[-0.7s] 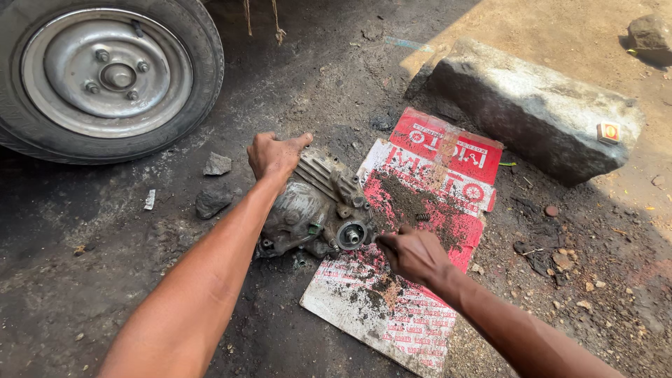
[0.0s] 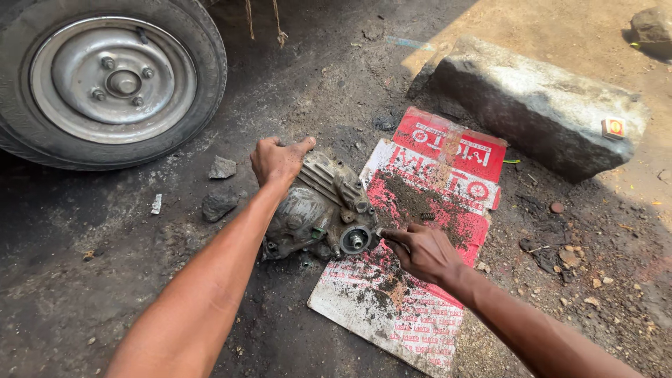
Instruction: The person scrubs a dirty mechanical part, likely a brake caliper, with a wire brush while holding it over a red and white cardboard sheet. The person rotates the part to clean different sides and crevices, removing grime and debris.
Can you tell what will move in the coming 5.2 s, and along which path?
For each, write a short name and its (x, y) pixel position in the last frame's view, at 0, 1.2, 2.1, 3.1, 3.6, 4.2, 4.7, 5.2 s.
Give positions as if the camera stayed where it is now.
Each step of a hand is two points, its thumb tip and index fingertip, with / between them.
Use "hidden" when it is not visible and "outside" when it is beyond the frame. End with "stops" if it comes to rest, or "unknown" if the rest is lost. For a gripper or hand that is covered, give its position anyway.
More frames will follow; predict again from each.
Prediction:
small thin metal scraping tool: (378, 234) (376, 227) (377, 221) (381, 219) (389, 218) (386, 222) (395, 218) (380, 225)
left hand: (313, 140)/(287, 154) (296, 143)/(275, 164) (296, 142)/(277, 162) (292, 143)/(273, 163) (291, 143)/(273, 164) (304, 137)/(293, 155) (292, 136)/(284, 157) (292, 136)/(283, 158)
right hand: (389, 245)/(385, 232) (382, 232)/(378, 228) (378, 223)/(378, 221) (384, 221)/(385, 219) (390, 220)/(385, 214) (387, 228)/(386, 224) (397, 220)/(397, 220) (384, 230)/(384, 231)

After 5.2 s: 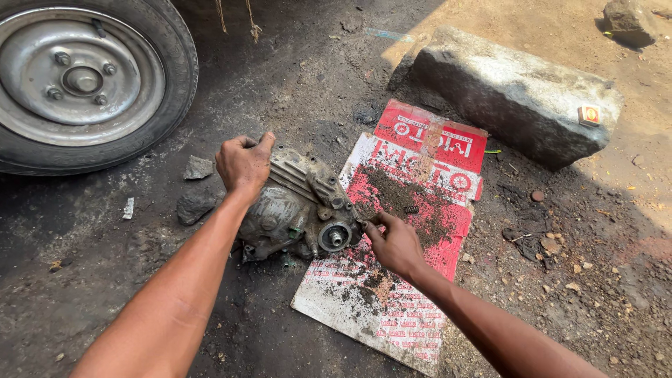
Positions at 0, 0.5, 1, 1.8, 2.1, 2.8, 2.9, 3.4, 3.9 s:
grimy finned metal engine casing: (291, 205) (299, 206) (308, 205) (307, 206) (305, 204) (309, 209) stops
small thin metal scraping tool: (366, 224) (376, 222) (376, 223) (378, 232) (371, 226) (357, 214) (358, 211) (356, 212) (361, 204)
left hand: (271, 136)/(263, 159) (275, 135)/(269, 156) (298, 132)/(284, 149) (297, 133)/(288, 153) (292, 135)/(280, 149) (291, 135)/(276, 147) (292, 138)/(276, 151) stops
right hand: (370, 228)/(371, 229) (380, 227)/(377, 222) (380, 227)/(376, 223) (381, 237)/(380, 234) (373, 230)/(369, 220) (368, 208)/(372, 208) (361, 211)/(362, 212) (360, 219)/(368, 213) (366, 212)/(366, 213)

